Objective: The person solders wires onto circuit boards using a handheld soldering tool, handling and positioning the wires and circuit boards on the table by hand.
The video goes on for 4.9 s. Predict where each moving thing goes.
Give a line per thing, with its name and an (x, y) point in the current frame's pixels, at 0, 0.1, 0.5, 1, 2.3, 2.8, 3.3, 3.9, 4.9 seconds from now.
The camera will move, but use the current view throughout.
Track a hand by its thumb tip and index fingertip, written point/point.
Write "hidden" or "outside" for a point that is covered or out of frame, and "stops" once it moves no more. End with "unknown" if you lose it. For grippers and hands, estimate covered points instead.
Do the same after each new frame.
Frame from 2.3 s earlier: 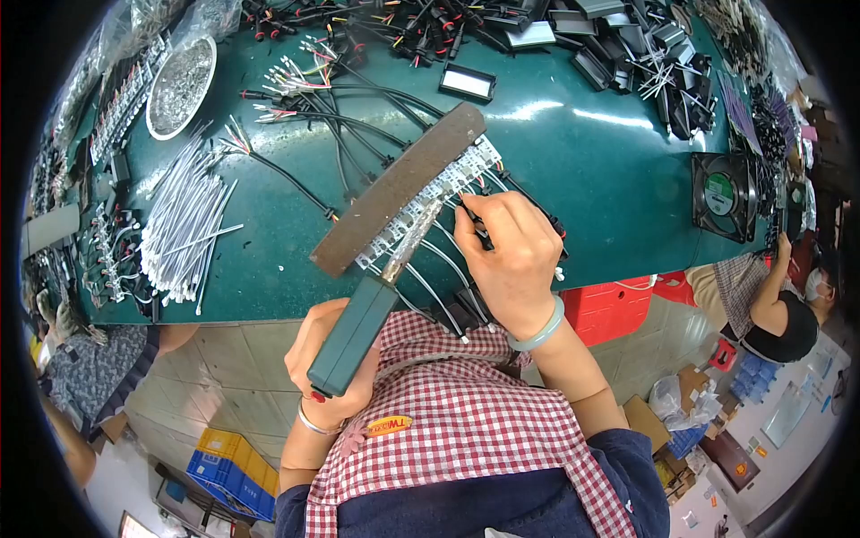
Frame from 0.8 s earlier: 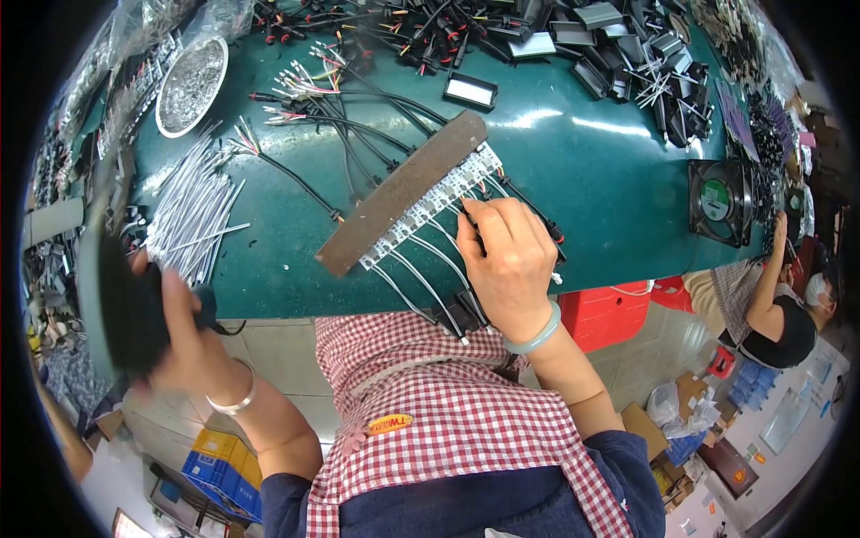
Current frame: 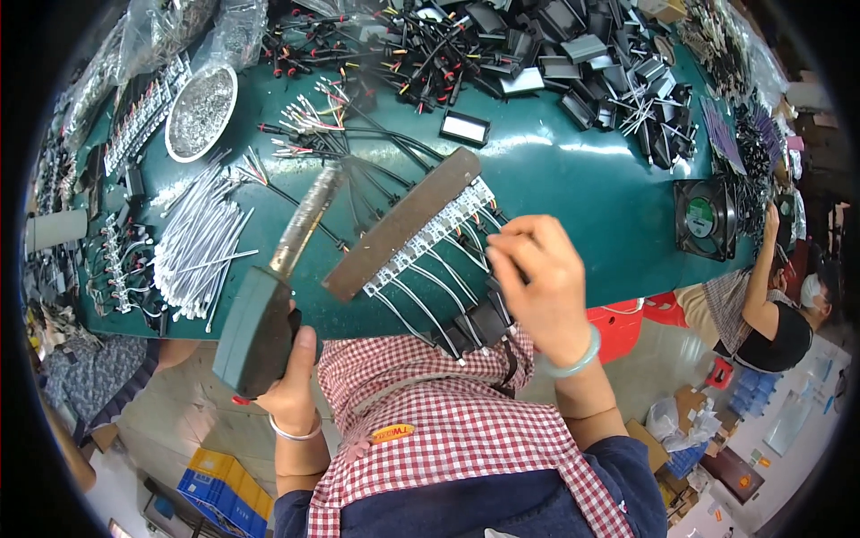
green soldering gun: (263, 309) (252, 309) (248, 327) (258, 311) (282, 232) (357, 223) (360, 222) (368, 239) (348, 261)
short black connector wire: hidden hidden (496, 73) (494, 42) (382, 297) (423, 279) (428, 282) (428, 300) (433, 310)
left hand: (308, 333)/(270, 299) (294, 330)/(254, 300) (286, 343)/(251, 318) (292, 332)/(254, 308) (342, 283)/(303, 235) (393, 284)/(371, 252) (395, 284)/(374, 248) (398, 299)/(380, 268) (393, 298)/(371, 266)
right hand: (498, 247)/(502, 237) (524, 205)/(528, 199) (511, 84)/(512, 67) (506, 61)/(504, 39) (393, 305)/(389, 268) (411, 293)/(412, 267) (419, 289)/(419, 267) (416, 300)/(416, 284) (414, 305)/(417, 285)

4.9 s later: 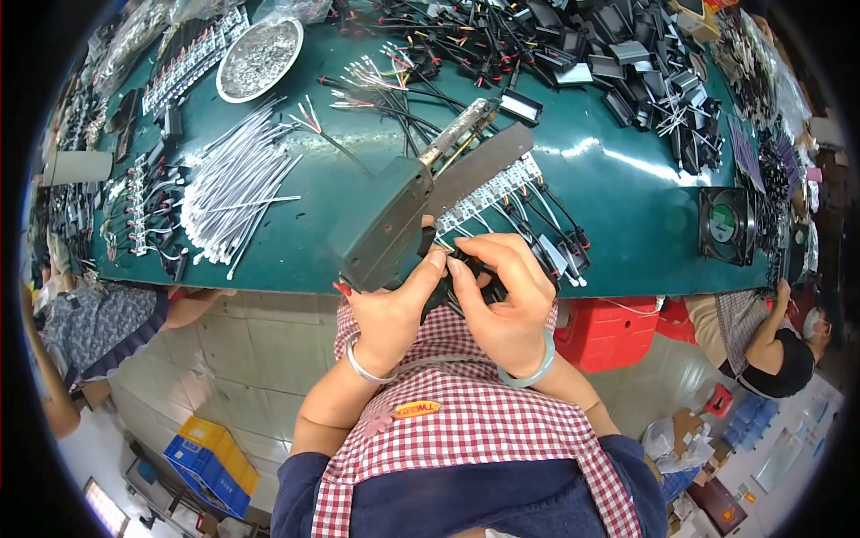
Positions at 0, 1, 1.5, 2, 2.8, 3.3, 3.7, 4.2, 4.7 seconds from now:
green soldering gun: (399, 210) (386, 304) (398, 310) (402, 311) (390, 313) (382, 314) (379, 312) (376, 313) (396, 312)
short black connector wire: (477, 269) (506, 241) (503, 242) (502, 241) (507, 236) (516, 237) (519, 233) (516, 237) (510, 246)
left hand: (439, 252)/(422, 218) (398, 320)/(391, 298) (402, 328)/(399, 307) (399, 329)/(397, 309) unknown
right hand: (457, 264)/(466, 241) (497, 227)/(501, 215) (496, 230)/(500, 218) (495, 229)/(500, 218) (496, 226)/(503, 216) (495, 226)/(504, 219) (499, 215)/(508, 210) (496, 223)/(505, 217) (494, 230)/(500, 222)

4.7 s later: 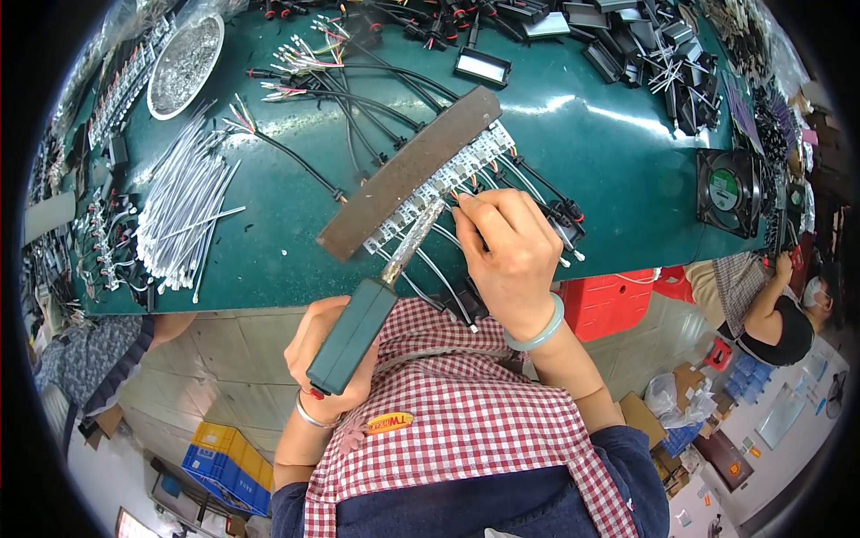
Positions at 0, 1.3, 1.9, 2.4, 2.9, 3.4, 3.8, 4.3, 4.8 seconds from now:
green soldering gun: (365, 317) (360, 327) (368, 325) (274, 326) (142, 232) (210, 272) (263, 251) (265, 247) (234, 252)
short black connector wire: hidden hidden hidden hidden hidden (454, 6) (560, 24) (580, 91) (426, 300)
left hand: (369, 335)/(364, 314) (366, 339)/(359, 319) (368, 339)/(359, 321) (298, 327)/(270, 309) (196, 248)/(176, 219) (260, 288)/(220, 268) (299, 284)/(264, 268) (316, 279)/(280, 264) (298, 300)/(262, 254)
right hand: (466, 213)/(470, 205) (463, 212)/(468, 203) (461, 214)/(464, 205) (460, 212)/(464, 203) (465, 223)/(467, 210) (465, 22)/(473, 8) (558, 15)/(551, 11) (588, 92)/(577, 71) (448, 304)/(427, 291)

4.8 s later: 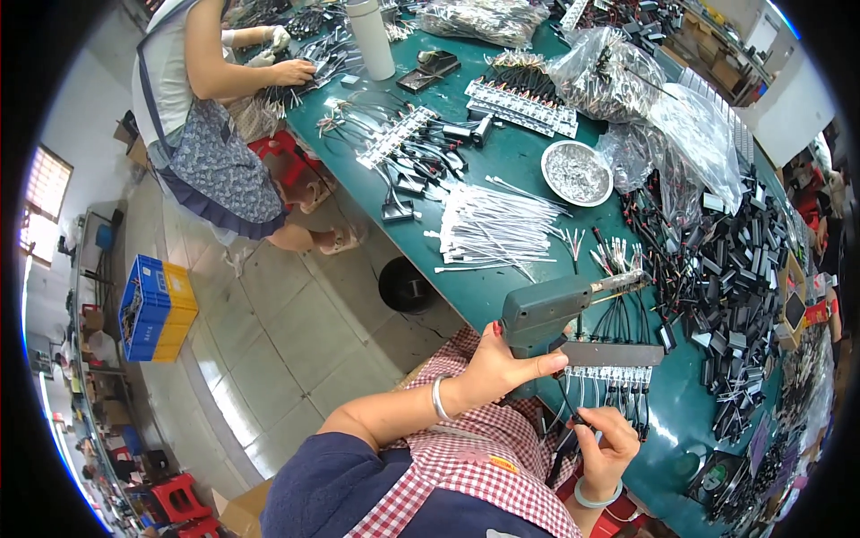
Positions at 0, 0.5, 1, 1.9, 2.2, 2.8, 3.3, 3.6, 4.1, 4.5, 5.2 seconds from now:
green soldering gun: (558, 304) (584, 345) (579, 339) (579, 344) (582, 344) (584, 353) (565, 338) (570, 343) (574, 340) (575, 342) (570, 352)
short black connector wire: (574, 414) (579, 397) (581, 397) (580, 405) (584, 404) (582, 416) (583, 412) (583, 415) (577, 406) (580, 411) (569, 418)
left hand: (567, 357)/(564, 321) (575, 383)/(575, 344) (568, 381)/(571, 355) (568, 380)/(569, 355) (571, 383)/(573, 360) (567, 387)/(569, 355) (565, 377)/(571, 351) (569, 380)/(573, 356) (570, 382)/(579, 353) (567, 381)/(578, 356) (558, 392)/(569, 375)
right hand: (578, 425)/(584, 409) (559, 403)/(576, 378) (568, 393)/(580, 384) (569, 393)/(580, 384) (573, 393)/(585, 383) (576, 401)/(587, 393) (576, 397)/(594, 390) (574, 400)/(590, 394) (564, 404)/(577, 389) (568, 401)/(578, 389) (560, 408)/(570, 397)

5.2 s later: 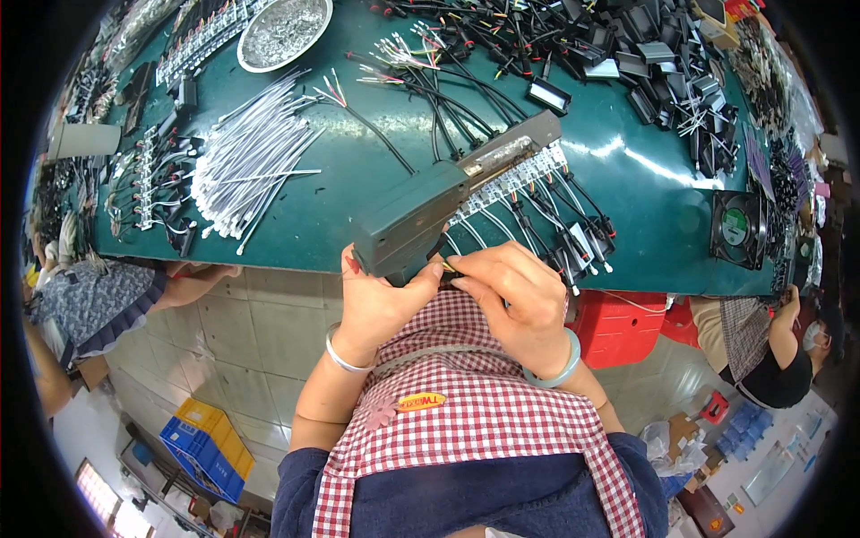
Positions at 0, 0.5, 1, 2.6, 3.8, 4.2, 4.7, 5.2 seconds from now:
green soldering gun: (419, 211) (420, 217) (442, 220) (406, 306) (396, 312) (404, 310) (386, 317) (389, 316)
short black connector wire: (481, 285) (487, 278) (510, 261) hidden (512, 247) (510, 245) (511, 245) (517, 244)
left hand: (444, 266)/(441, 237) (451, 261)/(440, 237) (461, 264)/(451, 236) (402, 314)/(397, 296) (396, 314)/(392, 294) (401, 315)/(396, 298) (393, 316)/(387, 300) (394, 323)/(392, 301)
right hand: (463, 279)/(459, 265) (470, 267)/(477, 248) (497, 244)/(503, 232) unknown

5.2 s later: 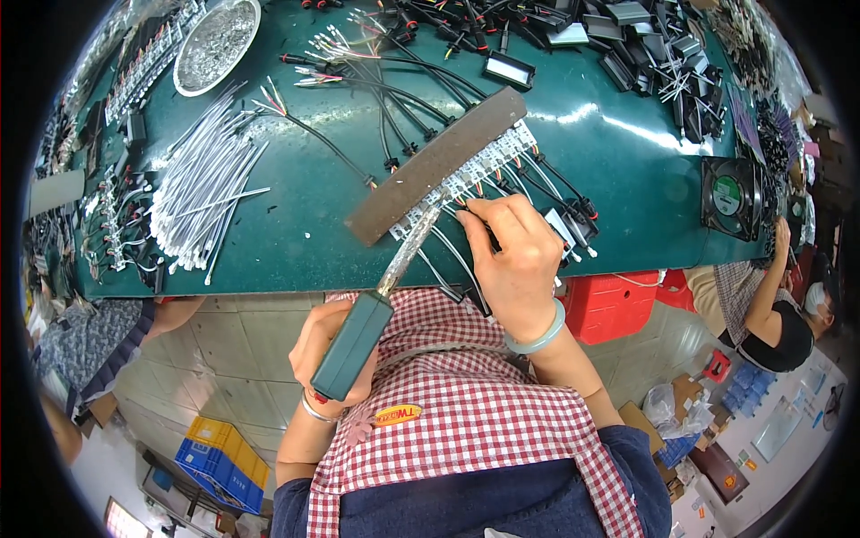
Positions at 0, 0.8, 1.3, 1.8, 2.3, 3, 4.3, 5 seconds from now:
green soldering gun: (363, 328) (370, 325) (375, 327) (346, 338) (166, 194) (235, 287) (315, 196) (350, 201)
short black connector wire: hidden hidden hidden hidden hidden (458, 39) (480, 225) (463, 273)
left hand: (369, 333)/(363, 313) (373, 330)/(364, 314) (370, 333)/(364, 320) (350, 332)/(338, 317) (209, 213)/(184, 196) (279, 292)/(242, 268) (386, 242)/(344, 192) (404, 255)/(372, 205)

